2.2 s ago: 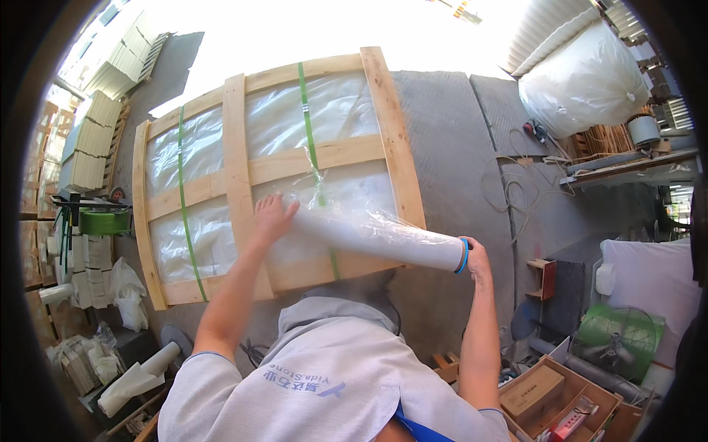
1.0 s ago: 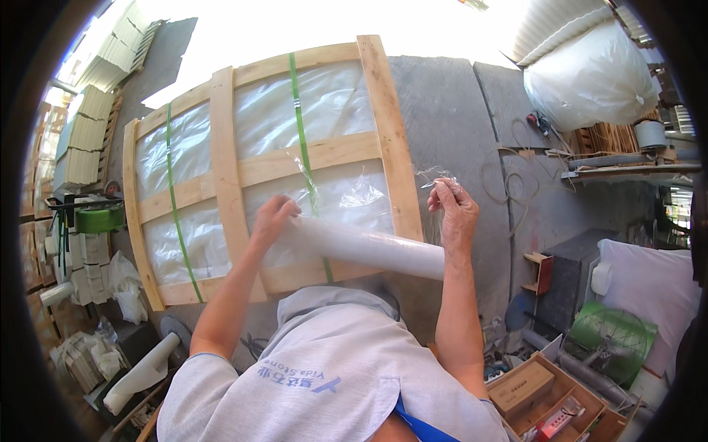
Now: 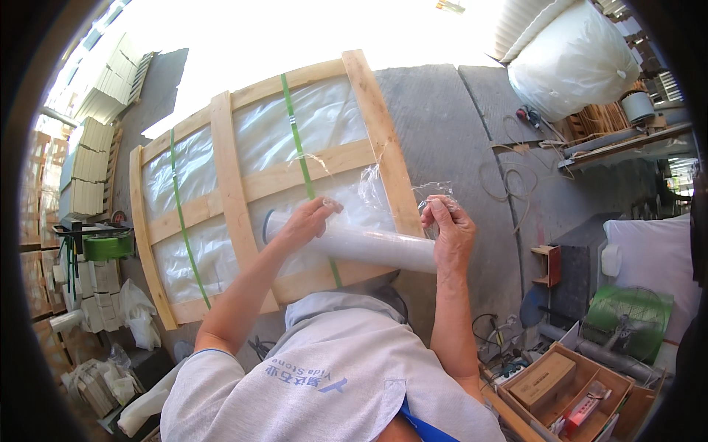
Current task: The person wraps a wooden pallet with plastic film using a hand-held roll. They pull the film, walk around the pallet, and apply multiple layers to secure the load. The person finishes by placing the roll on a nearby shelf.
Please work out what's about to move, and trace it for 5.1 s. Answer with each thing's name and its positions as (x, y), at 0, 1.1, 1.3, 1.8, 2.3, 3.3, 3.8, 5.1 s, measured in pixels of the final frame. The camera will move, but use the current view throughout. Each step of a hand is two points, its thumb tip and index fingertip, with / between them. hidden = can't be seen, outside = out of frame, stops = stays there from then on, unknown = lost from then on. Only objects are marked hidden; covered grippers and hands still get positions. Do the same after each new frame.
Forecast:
roll of clear stretch film with blue end caps: (361, 243) (375, 247) (374, 249) (370, 246) (370, 241) (391, 277) (512, 290) (576, 172)
left hand: (331, 206)/(338, 212) (375, 251)/(380, 246) (376, 247)/(372, 255) (368, 228)/(372, 223) (380, 240)/(379, 239) (325, 261)/(333, 266) (428, 262)/(435, 275) (512, 116)/(502, 92)
right hand: (437, 201)/(431, 198) (370, 236)/(364, 236) (392, 225)/(384, 224) (367, 229)/(366, 213) (352, 250)/(356, 225) (550, 268)/(521, 293) (624, 322)/(608, 333) (650, 242)/(636, 266)

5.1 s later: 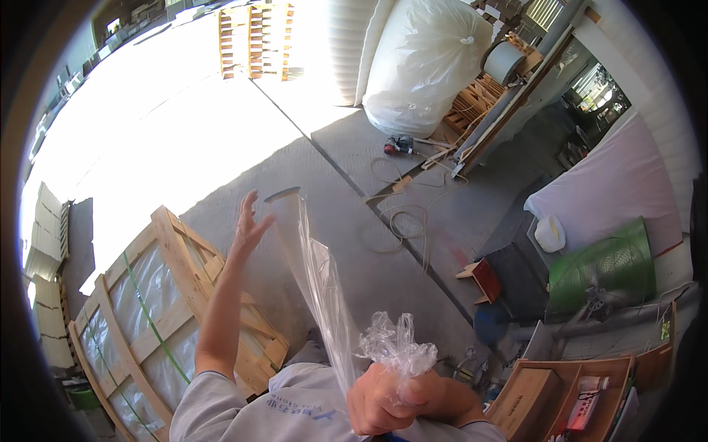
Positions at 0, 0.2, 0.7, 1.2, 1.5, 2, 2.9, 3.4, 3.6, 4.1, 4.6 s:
roll of clear stretch film with blue end caps: (310, 271) (309, 261) (317, 276) (296, 323) (294, 328) (301, 328) (293, 328) (295, 328) (297, 332) (292, 329) (298, 334)
left hand: (271, 216)/(255, 193) (286, 201)/(276, 187) (265, 291)/(265, 291) (306, 341)/(301, 347) (309, 340)/(305, 347) (314, 336)/(308, 341) (297, 344)/(297, 352) (299, 343)/(299, 351) stops
right hand: (406, 387)/(416, 405) (417, 355)/(424, 381) (471, 176)/(472, 196) (335, 226)/(338, 235) (302, 260)/(308, 265) (272, 308)/(274, 308) (255, 312)/(256, 317) (264, 318)/(265, 318) (266, 317)/(267, 319) (254, 309)/(255, 316) (255, 316)/(263, 322)

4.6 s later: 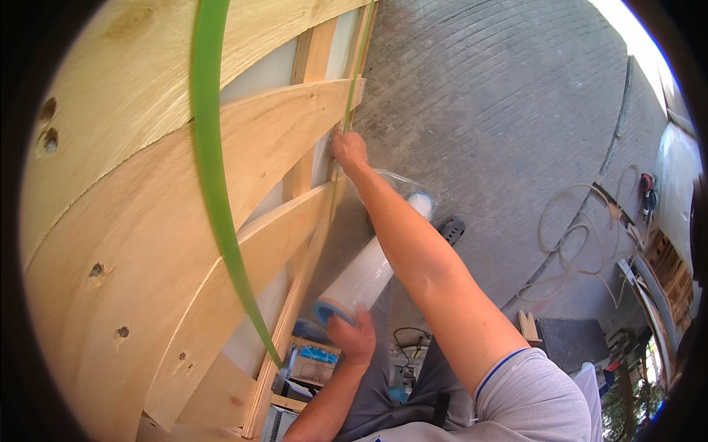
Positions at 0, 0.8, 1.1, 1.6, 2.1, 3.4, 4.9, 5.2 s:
roll of clear stretch film with blue end caps: (368, 266) (381, 270) (390, 267) (387, 277) (338, 292) (245, 285) (170, 253) (167, 248)
left hand: (362, 305)/(346, 309) (383, 308)/(363, 307) (386, 306)/(367, 300) (375, 304)/(357, 298) (316, 313)/(302, 301) (224, 299)/(217, 287) (161, 258)/(157, 246) (149, 251)/(144, 242)
right hand: (335, 132)/(337, 150) (401, 209)/(404, 205) (479, 341)/(478, 338) (396, 380)/(394, 377) (357, 389)/(354, 385) (240, 365)/(239, 361) outside (135, 435)/(128, 433)

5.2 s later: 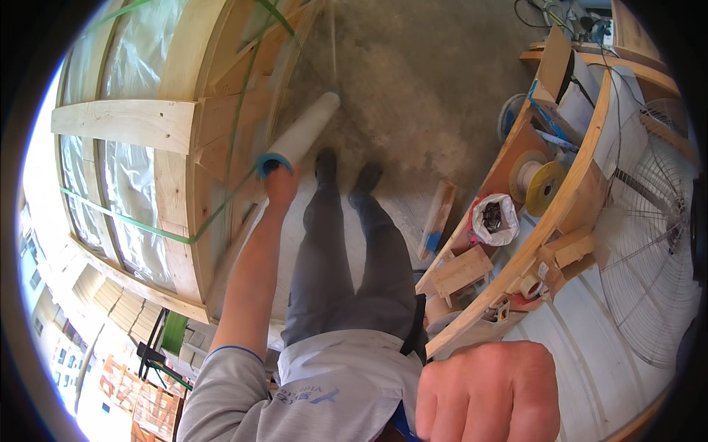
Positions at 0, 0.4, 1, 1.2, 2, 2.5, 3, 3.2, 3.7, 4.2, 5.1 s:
roll of clear stretch film with blue end caps: (301, 133) (281, 160) (281, 193) (278, 199) (272, 228) (268, 241) (244, 245) (241, 245) (221, 241) (208, 238) (179, 236)
left hand: (297, 167)/(286, 173) (279, 191)/(271, 191) (282, 228)/(272, 224) (276, 224)/(266, 223) (270, 255)/(260, 252) (261, 267)/(252, 267) (222, 269)/(221, 265) (228, 263)/(218, 259) (198, 262)/(195, 255) (192, 252)/(185, 244) (161, 245)/(157, 239)
right hand: outside (421, 367)/(410, 355) (355, 322)/(353, 320) (349, 325)/(348, 323) (327, 338)/(327, 336) (289, 344)/(290, 341) (254, 339)/(254, 336) (247, 343)/(246, 341) (221, 335)/(221, 333) (185, 321)/(186, 319) (165, 308)/(166, 306)

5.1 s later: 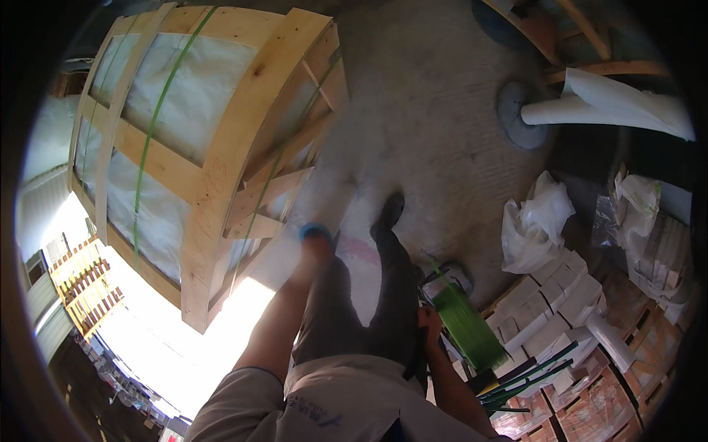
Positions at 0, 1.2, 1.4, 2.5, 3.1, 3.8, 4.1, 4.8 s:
roll of clear stretch film with blue end caps: (331, 208) (286, 254) (285, 257) (238, 264) (221, 264) (192, 247) (184, 234) (164, 221)
left hand: (329, 245)/(320, 246) (280, 267)/(269, 267) (274, 277)/(263, 272) (216, 276)/(211, 268) (202, 271)/(199, 263) (172, 248)/(172, 241) (169, 236)/(166, 225) (149, 223)/(149, 215)
right hand: (420, 308)/(422, 308) (315, 372)/(317, 369) (311, 368)/(313, 366) (211, 355)/(215, 355) (191, 341)/(189, 338) (144, 303)/(146, 299) (130, 287)/(133, 285) (116, 273)/(117, 269)

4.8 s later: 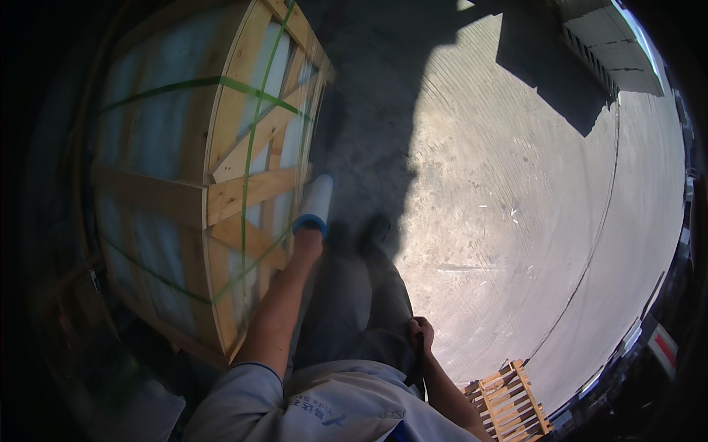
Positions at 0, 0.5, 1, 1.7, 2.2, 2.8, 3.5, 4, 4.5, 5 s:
roll of clear stretch film with blue end caps: (316, 204) (314, 222) (312, 247) (307, 275) (310, 289) (298, 314) (275, 310) (258, 303) (243, 306) (230, 314)
left hand: (323, 234)/(313, 235) (310, 253)/(300, 255) (304, 260)/(296, 264) (305, 290)/(294, 290) (304, 317)/(292, 317) (287, 330)/(277, 327) (248, 325)/(253, 324) (238, 327)/(236, 321) (232, 326)/(228, 316) (214, 332)/(212, 324)
right hand: (414, 321)/(413, 321) (378, 346)/(381, 345) (354, 361)/(354, 361) (341, 382)/(338, 380) (309, 383)/(308, 381) (277, 385)/(277, 383) (282, 307)/(276, 302) (260, 309)/(254, 301) (248, 309)/(243, 298) (237, 312)/(234, 304)

